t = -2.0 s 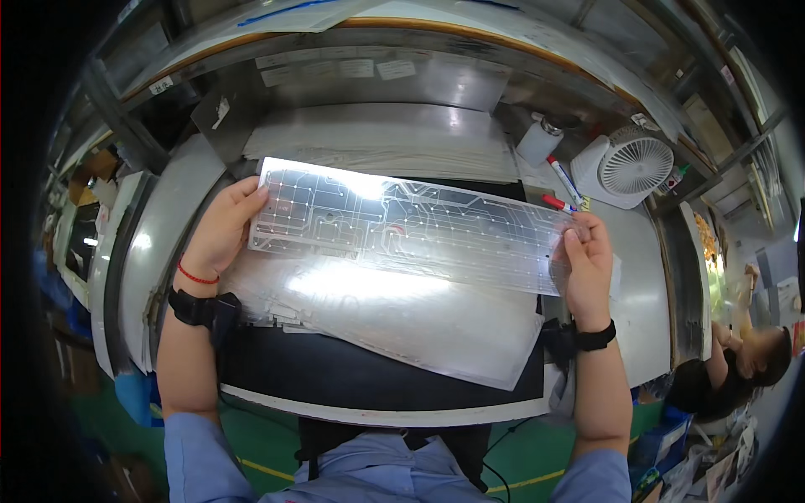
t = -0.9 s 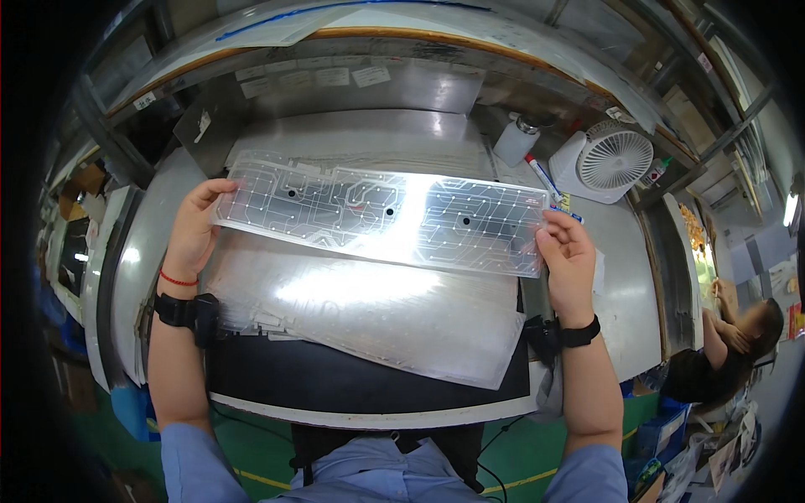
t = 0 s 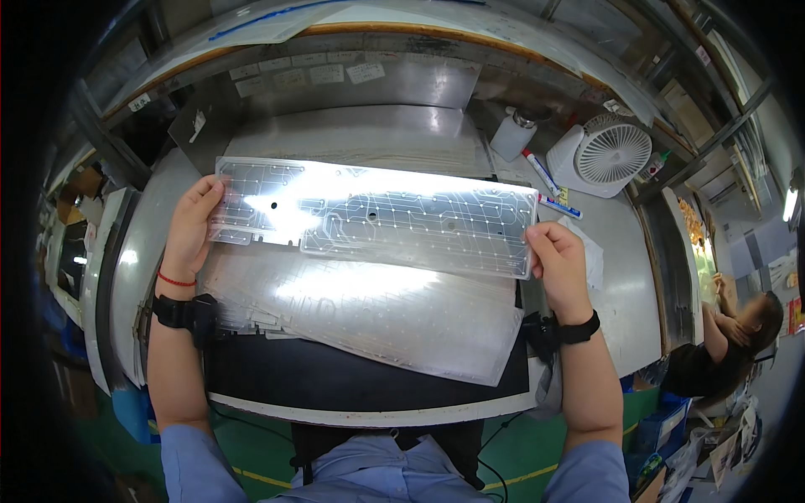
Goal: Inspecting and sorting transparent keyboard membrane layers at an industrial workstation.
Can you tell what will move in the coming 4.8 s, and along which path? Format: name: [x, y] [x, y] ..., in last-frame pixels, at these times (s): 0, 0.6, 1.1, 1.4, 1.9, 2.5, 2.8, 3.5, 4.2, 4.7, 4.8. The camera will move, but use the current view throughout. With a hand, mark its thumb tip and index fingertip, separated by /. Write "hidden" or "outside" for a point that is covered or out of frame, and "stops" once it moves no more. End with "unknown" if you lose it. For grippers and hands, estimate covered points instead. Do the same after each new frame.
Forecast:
transparent keyboard membrane sheet: [375, 214] [373, 203] [371, 199] [370, 197] [370, 192] [380, 262] [398, 300] [409, 302] stops
left hand: [219, 183]/[231, 183] [214, 179]/[226, 175] [211, 179]/[223, 174] [212, 178]/[224, 174] [210, 179]/[222, 174] [211, 229]/[209, 232] [274, 284]/[285, 280] [325, 336]/[347, 323] [329, 336]/[356, 320] [329, 334]/[359, 321] [332, 335]/[363, 321]
right hand: [530, 231]/[524, 240] [512, 262]/[520, 218] [512, 256]/[521, 213] [524, 246]/[525, 211] [531, 233]/[527, 208] [553, 227]/[549, 220] [540, 232]/[536, 212] [529, 238]/[525, 217] stops

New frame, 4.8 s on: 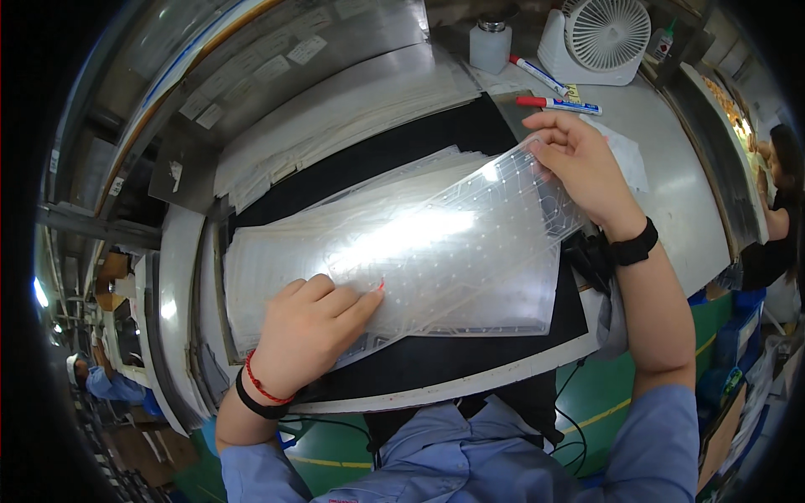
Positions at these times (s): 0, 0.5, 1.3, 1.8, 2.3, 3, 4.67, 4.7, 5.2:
left hand: [350, 320]/[374, 298] [352, 320]/[372, 300] [356, 318]/[376, 294] [352, 311]/[375, 291] [354, 307]/[374, 287] [355, 310]/[374, 291] [375, 329]/[380, 294] [375, 329]/[380, 295] [358, 403]/[357, 393]

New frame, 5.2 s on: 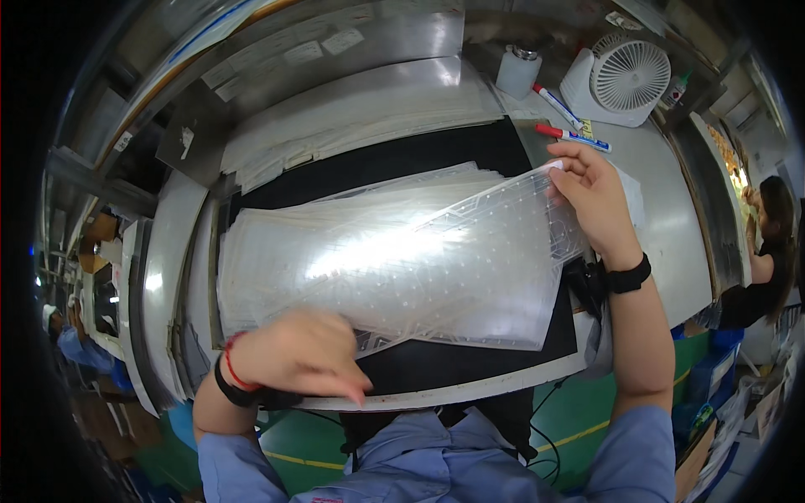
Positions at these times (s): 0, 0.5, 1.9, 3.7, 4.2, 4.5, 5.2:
transparent keyboard membrane sheet: [421, 270] [415, 239] [324, 114] [332, 118] stops
transparent keyboard membrane sheet: hidden hidden [382, 252] [386, 248] [405, 231] [404, 216] [449, 231]
left hand: [358, 401]/[358, 390] [234, 192]/[259, 193] [213, 180]/[227, 177] [213, 184]/[227, 179] [232, 197]/[257, 197] [236, 190]/[252, 183] [369, 305]/[390, 272]
right hand: [555, 174]/[550, 152] [582, 155]/[578, 139] [588, 152]/[564, 147] [537, 210]/[535, 187] [554, 174]/[551, 164] [559, 173]/[557, 161] [541, 199]/[540, 169]

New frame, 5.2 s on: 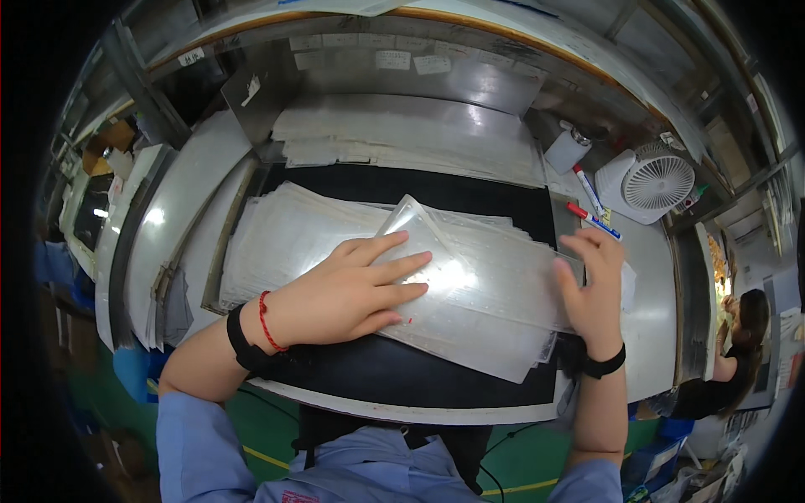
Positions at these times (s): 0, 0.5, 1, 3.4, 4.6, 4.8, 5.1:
transparent keyboard membrane sheet: [472, 270] [461, 290] [468, 283] [477, 288] [427, 258] [426, 249] [430, 236]
left hand: [392, 316]/[422, 292] [409, 304]/[426, 280] [397, 316]/[428, 296] unknown
right hand: [562, 268]/[570, 243] [504, 338]/[499, 314] [546, 331]/[544, 297] [468, 365]/[467, 325] [610, 246]/[617, 232] [601, 239]/[604, 224] [565, 257]/[563, 249]

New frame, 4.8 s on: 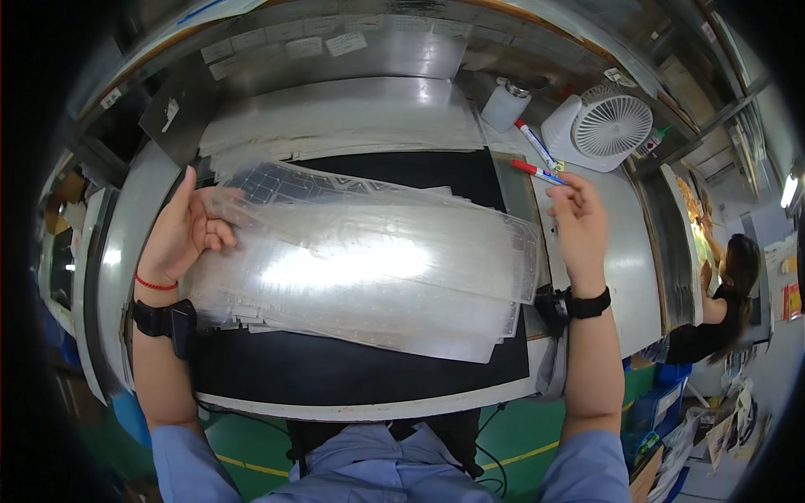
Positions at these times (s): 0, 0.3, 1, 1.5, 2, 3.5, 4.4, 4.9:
transparent keyboard membrane sheet: [371, 235] [371, 222] [329, 121] stops
transparent keyboard membrane sheet: hidden hidden [352, 268] [348, 270] [380, 261] [369, 257] [375, 259] [372, 252]
left hand: [203, 175]/[240, 193] [214, 189]/[219, 203] [178, 159]/[194, 151] [189, 167]/[205, 161] [250, 276]/[243, 261] [224, 207]/[228, 220] [256, 269]/[253, 248] [213, 175]/[226, 178]
right hand: [553, 194]/[554, 178] [515, 219]/[513, 211] [517, 224]/[518, 221] [518, 233]/[518, 224] [554, 197]/[545, 197] [527, 215]/[527, 208] [527, 213]/[528, 204] [542, 207]/[543, 198]

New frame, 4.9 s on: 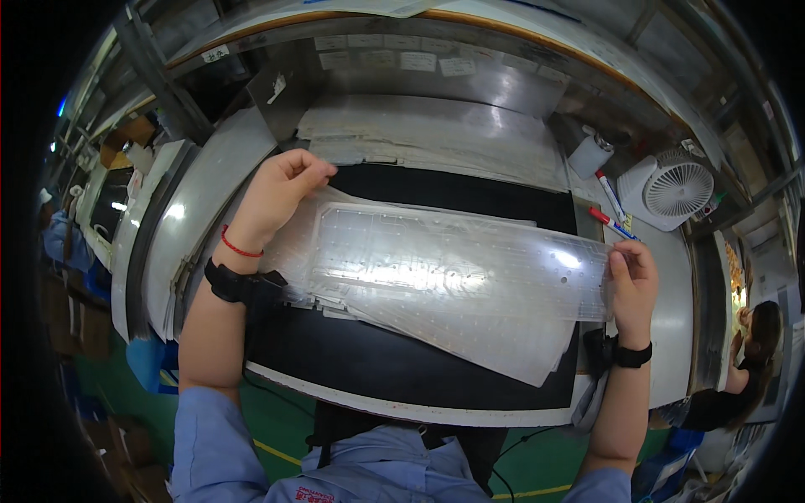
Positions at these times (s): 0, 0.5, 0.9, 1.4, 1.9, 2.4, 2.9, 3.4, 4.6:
left hand: [322, 158]/[332, 165] [349, 208]/[355, 181] [333, 172]/[342, 185] [338, 186]/[342, 180] [322, 167]/[333, 161] [357, 264]/[360, 171] [351, 266]/[363, 174] [321, 160]/[329, 178] [336, 174]/[332, 173]

